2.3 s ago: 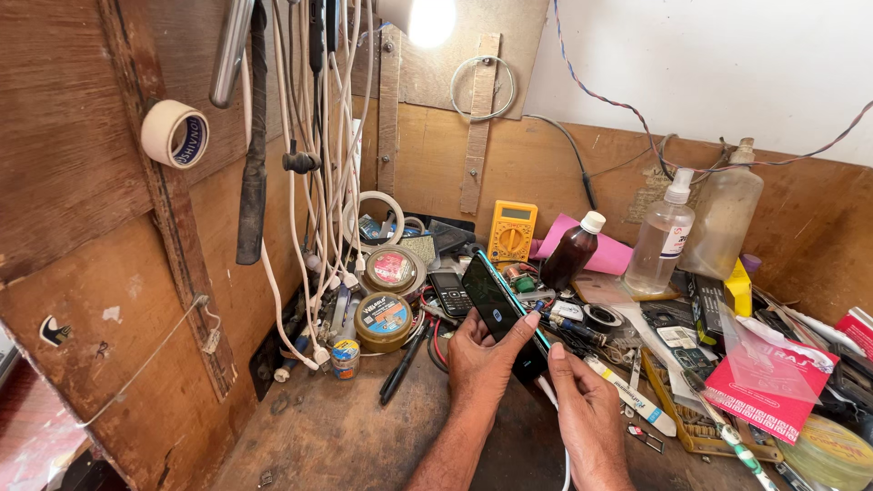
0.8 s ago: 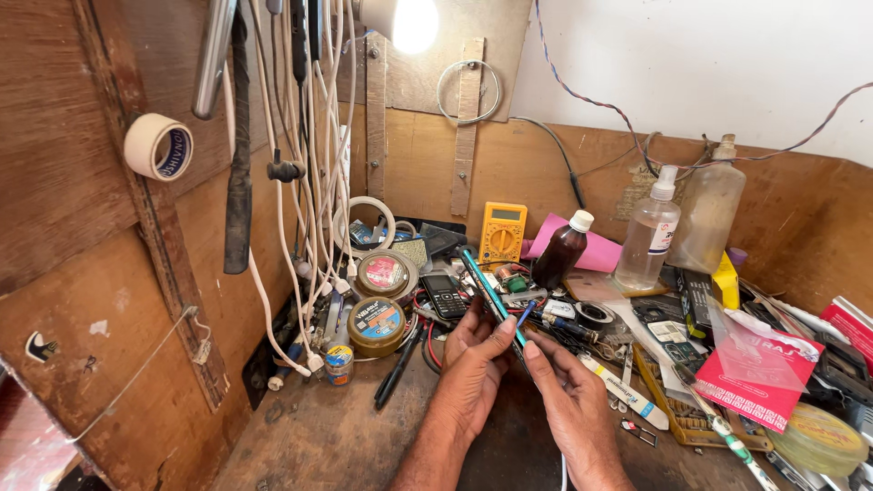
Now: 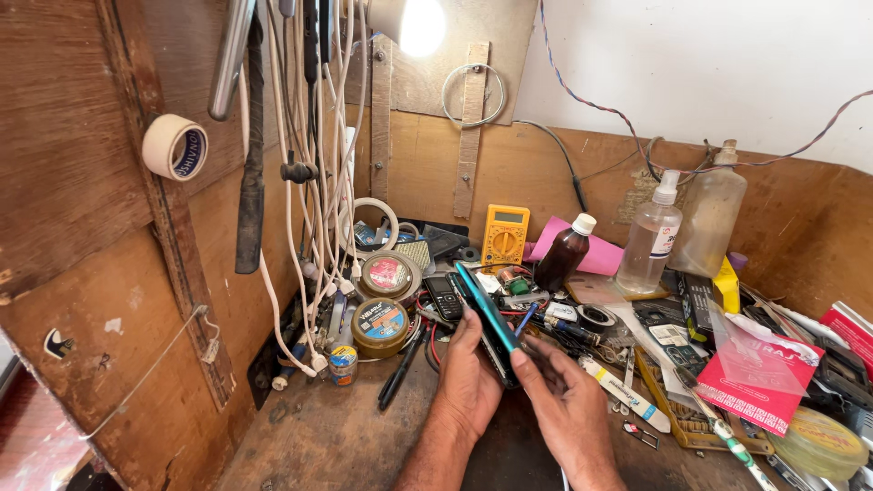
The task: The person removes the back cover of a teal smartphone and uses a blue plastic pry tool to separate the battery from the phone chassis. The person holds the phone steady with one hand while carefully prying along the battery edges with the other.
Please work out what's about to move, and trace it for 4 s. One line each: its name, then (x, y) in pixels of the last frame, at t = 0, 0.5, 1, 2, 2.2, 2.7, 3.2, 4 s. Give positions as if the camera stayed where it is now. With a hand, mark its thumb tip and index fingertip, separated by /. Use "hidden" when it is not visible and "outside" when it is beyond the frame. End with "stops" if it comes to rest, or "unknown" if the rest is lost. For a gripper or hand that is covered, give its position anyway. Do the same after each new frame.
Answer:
teal smartphone: (487, 325) (484, 330) (485, 322) (455, 283) (416, 296) (376, 364) (418, 353) (534, 329)
teal phone back cover: (490, 311) (488, 326) (485, 322) (455, 283) (416, 296) (376, 364) (418, 353) (534, 329)
white charging cable: (565, 479) (564, 482) (524, 388) (425, 463) outside (381, 421) (412, 337) (412, 337)
left hand: (466, 307)/(492, 305) (451, 304)/(494, 305) (482, 297)/(500, 298) (443, 223)/(501, 237) (398, 242)/(455, 256) (366, 336)/(406, 320) (413, 315)/(441, 321) (563, 320)/(553, 323)
right hand: (518, 356)/(524, 336) (502, 373)/(528, 337) (528, 379)/(517, 408) (476, 262)/(479, 265) (466, 287)/(469, 289) (396, 276)/(382, 278) (558, 357)/(530, 361) (726, 458)/(733, 432)

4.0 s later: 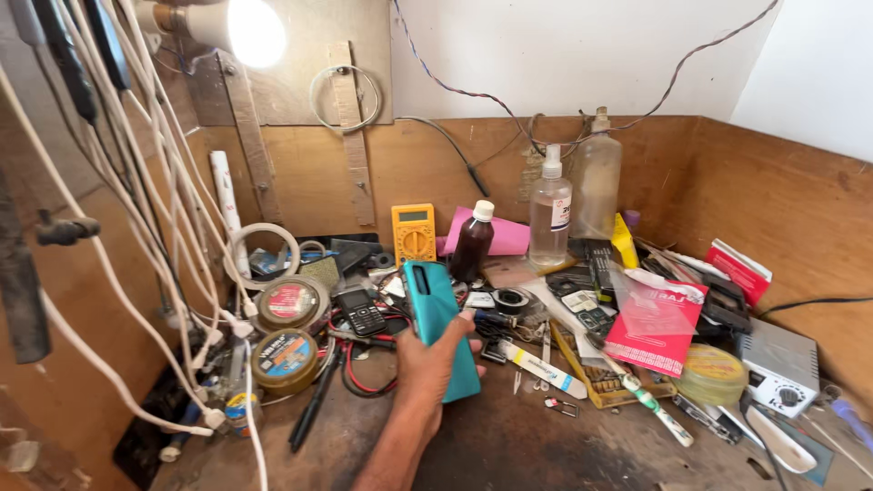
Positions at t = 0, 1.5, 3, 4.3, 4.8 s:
teal smartphone: (441, 329) (327, 298) (363, 353) (454, 397) (448, 397)
teal phone back cover: (441, 329) (329, 297) (363, 352) (454, 393) (448, 394)
flat red packet: (655, 323) (602, 304) (414, 442) (431, 460) (431, 460)
left hand: (466, 314)/(460, 317) (287, 255)/(359, 266) (363, 337)/(373, 327) (457, 413)/(425, 355) (446, 444)/(419, 379)
right hand: (632, 414)/(636, 386) (549, 435)/(547, 416) outside/(425, 414) (512, 361)/(512, 349) (510, 365)/(510, 352)

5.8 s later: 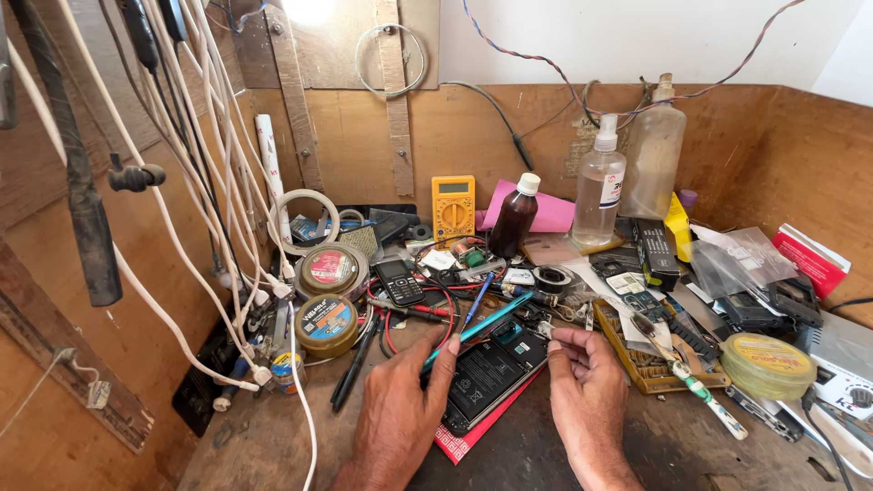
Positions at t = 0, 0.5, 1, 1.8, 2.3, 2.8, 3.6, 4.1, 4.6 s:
teal phone back cover: (479, 329) (481, 330) (480, 333) (477, 333) (479, 332) (455, 322) (447, 322) stops
blue screwdriver-like pry tool: (477, 300) (477, 300) (477, 300) (468, 300) (572, 180) (623, 311) (598, 324) stops
left hand: (451, 346)/(440, 329) (456, 351)/(440, 331) (456, 354)/(445, 335) (456, 349)/(443, 340) (451, 347)/(438, 335) (425, 324)/(415, 318) (423, 333)/(394, 304) (489, 419)/(475, 376) (478, 427)/(492, 379)
right hand: (555, 344)/(557, 336) (554, 344)/(556, 336) (512, 271)/(522, 276) (458, 272)/(478, 272) (599, 152)/(598, 148) (620, 305)/(632, 284) (601, 324)/(614, 302) (596, 324)/(607, 303) (596, 326)/(606, 304)

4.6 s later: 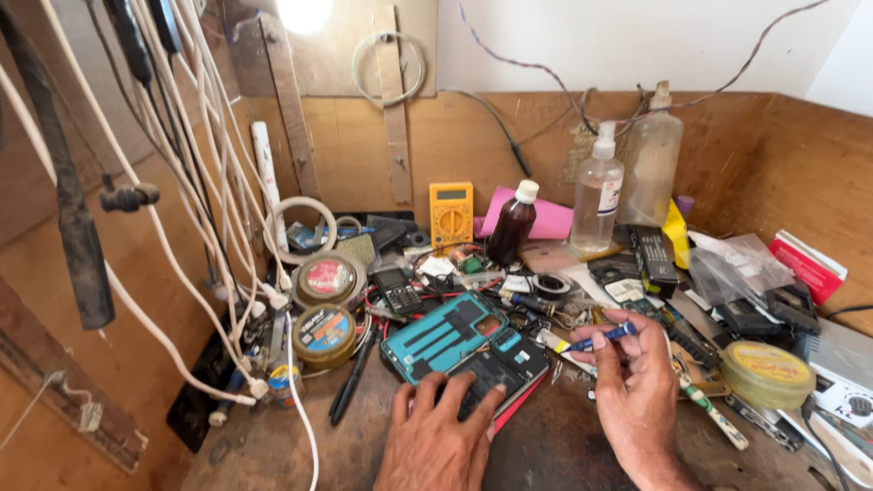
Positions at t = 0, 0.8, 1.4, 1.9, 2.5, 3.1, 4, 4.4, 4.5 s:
blue screwdriver-like pry tool: (597, 338) (595, 343) (591, 343) (588, 340) (589, 340) (594, 338) (574, 332) (574, 330) (570, 326)
left hand: (483, 442)/(496, 393) (477, 442)/(421, 342) (492, 439)/(489, 390) (507, 429)/(496, 377) (479, 441)/(425, 350) (481, 436)/(426, 349) (486, 440)/(491, 384) stops
right hand: (600, 338)/(610, 316) (595, 340)/(607, 316) (593, 340)/(604, 319) (590, 339)/(600, 319) (592, 345)/(610, 316) (598, 338)/(624, 305) (580, 330)/(608, 290) stops

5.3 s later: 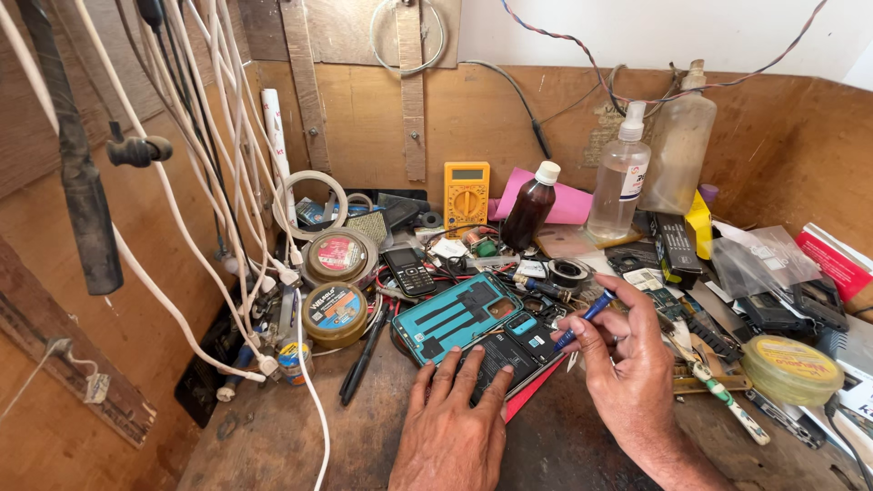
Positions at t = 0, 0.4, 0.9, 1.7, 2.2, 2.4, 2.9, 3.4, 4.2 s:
blue screwdriver-like pry tool: (582, 321) (567, 314) (558, 318) (563, 320) (563, 313) (563, 308) (556, 313) (560, 297) (564, 313)
left hand: (500, 418)/(502, 373) (496, 416)/(502, 369) (492, 417)/(501, 368) (489, 416)/(501, 371) (496, 422)/(507, 372) (495, 420)/(507, 372) (491, 413)/(453, 341) (493, 409)/(451, 347) (491, 410)/(459, 355)
right hand: (577, 323)/(599, 278) (550, 329)/(573, 272) (549, 335)/(555, 271) (552, 339)/(566, 275) (558, 330)/(571, 267) (549, 319)/(561, 267) (555, 310)/(558, 267) (550, 319)/(558, 271) (564, 306)/(570, 263)

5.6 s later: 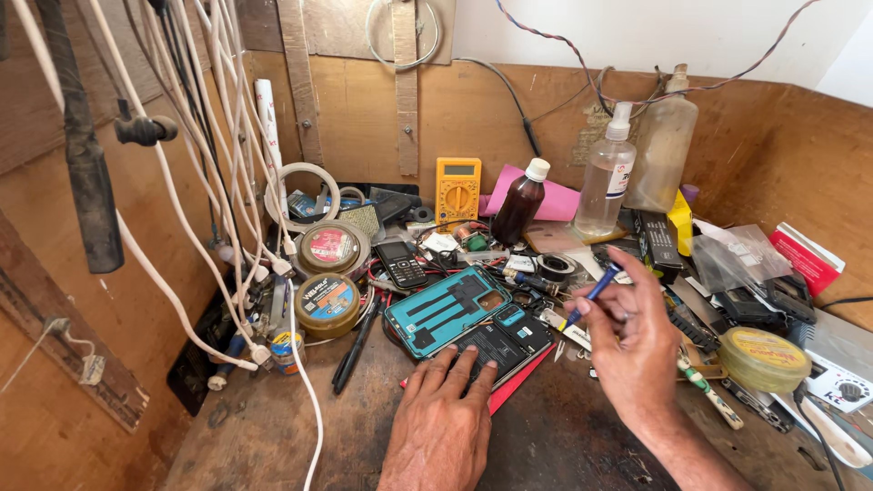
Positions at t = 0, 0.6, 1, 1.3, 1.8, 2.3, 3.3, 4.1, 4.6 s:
blue screwdriver-like pry tool: (591, 296) (577, 297) (567, 295) stops
right hand: (585, 304)/(611, 250) (568, 305)/(590, 254) (549, 310)/(576, 255) (559, 315)/(571, 257) (550, 314)/(577, 251) (548, 319)/(574, 255) (555, 315)/(580, 256) (567, 288)/(579, 252) (571, 293)/(574, 247)

